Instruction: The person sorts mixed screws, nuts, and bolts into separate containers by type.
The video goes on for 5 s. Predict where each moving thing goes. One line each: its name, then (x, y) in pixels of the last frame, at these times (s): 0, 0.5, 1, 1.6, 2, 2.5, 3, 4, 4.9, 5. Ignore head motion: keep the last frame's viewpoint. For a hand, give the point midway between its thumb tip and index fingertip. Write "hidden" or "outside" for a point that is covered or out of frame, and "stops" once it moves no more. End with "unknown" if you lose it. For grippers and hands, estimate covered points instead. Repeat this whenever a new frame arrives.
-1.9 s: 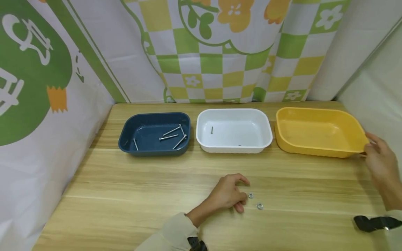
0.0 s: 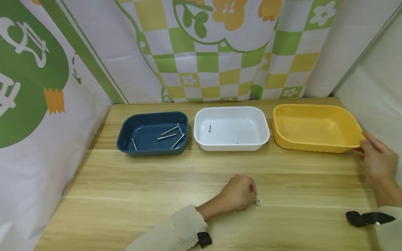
small silver nut: (252, 193) (262, 180) (272, 159) (283, 144) (292, 139) (295, 138) (291, 133) (283, 124) stops
left hand: (257, 196) (265, 182) (275, 161) (288, 146) (295, 140) (298, 140) (301, 135) (299, 150) (260, 176) (256, 180)

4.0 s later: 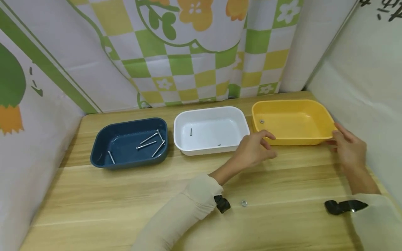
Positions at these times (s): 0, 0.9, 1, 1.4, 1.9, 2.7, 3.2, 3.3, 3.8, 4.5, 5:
small silver nut: (244, 203) (244, 203) (244, 203) (244, 203) (244, 202) (245, 200) (248, 175) (251, 168) (265, 151) (276, 129) (278, 127)
left hand: (277, 146) (242, 176) (239, 180) (238, 195) (245, 202) (246, 201) (251, 176) (254, 170) (268, 151) (280, 132) (281, 129)

